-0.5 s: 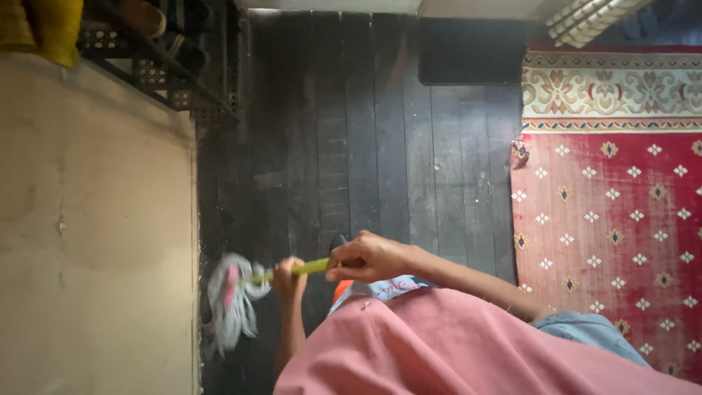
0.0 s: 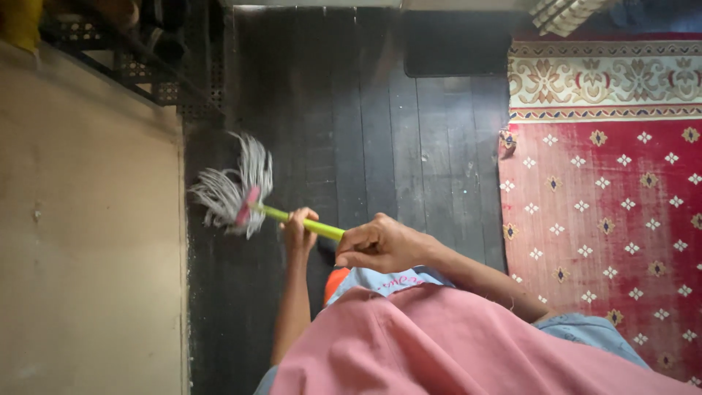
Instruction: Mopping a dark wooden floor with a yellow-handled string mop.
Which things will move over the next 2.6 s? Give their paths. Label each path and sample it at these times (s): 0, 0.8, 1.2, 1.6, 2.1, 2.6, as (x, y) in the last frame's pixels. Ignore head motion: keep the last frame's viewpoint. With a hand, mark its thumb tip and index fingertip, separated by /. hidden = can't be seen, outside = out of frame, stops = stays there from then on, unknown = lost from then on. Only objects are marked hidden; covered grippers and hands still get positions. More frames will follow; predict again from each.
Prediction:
yellow-handled string mop: (274, 213) (347, 268) (309, 289) outside (315, 299) (322, 359)
left hand: (315, 217)/(314, 219) (383, 256)/(382, 256) (351, 273)/(350, 273) (321, 363)/(318, 365) (361, 281)/(358, 285) (358, 331)/(354, 332)
right hand: (342, 263)/(347, 262) (457, 329)/(456, 324) (402, 365)/(404, 364) outside outside outside

